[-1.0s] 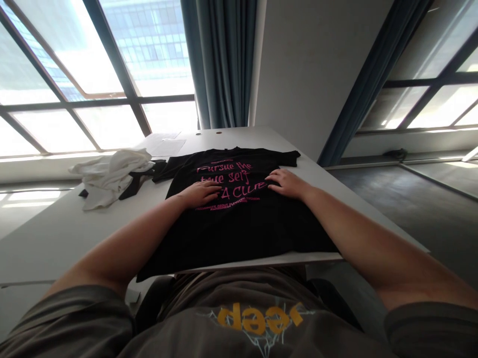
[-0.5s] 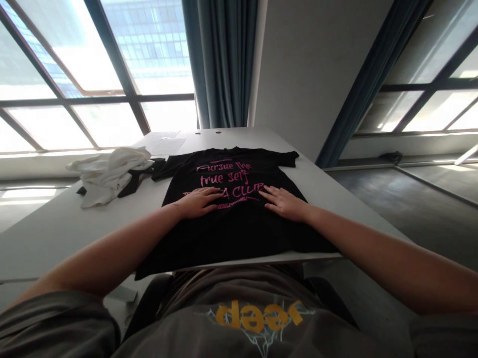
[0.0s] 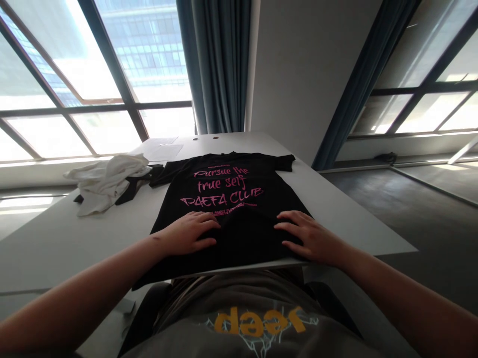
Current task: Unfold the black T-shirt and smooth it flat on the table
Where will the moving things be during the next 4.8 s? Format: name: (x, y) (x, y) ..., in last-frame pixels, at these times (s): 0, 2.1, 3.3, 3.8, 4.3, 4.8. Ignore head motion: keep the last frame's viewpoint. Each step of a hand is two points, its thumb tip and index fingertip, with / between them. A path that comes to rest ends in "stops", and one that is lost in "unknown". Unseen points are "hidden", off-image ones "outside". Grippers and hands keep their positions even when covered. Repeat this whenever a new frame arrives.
black T-shirt with pink lettering: (226, 202) (233, 223) (235, 227) (236, 226) (233, 225) (232, 224)
right hand: (283, 242)/(271, 228) (264, 167)/(266, 162) unknown

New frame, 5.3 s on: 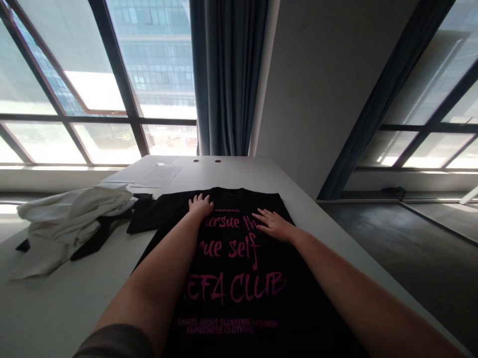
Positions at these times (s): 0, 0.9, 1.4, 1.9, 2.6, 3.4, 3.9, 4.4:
left hand: (213, 202)/(208, 196) (210, 203)/(204, 195) (159, 204)/(152, 200) (152, 207)/(143, 200) (142, 195)/(133, 194) (144, 197)/(140, 193) (140, 199)/(141, 197) (183, 188)/(187, 172)

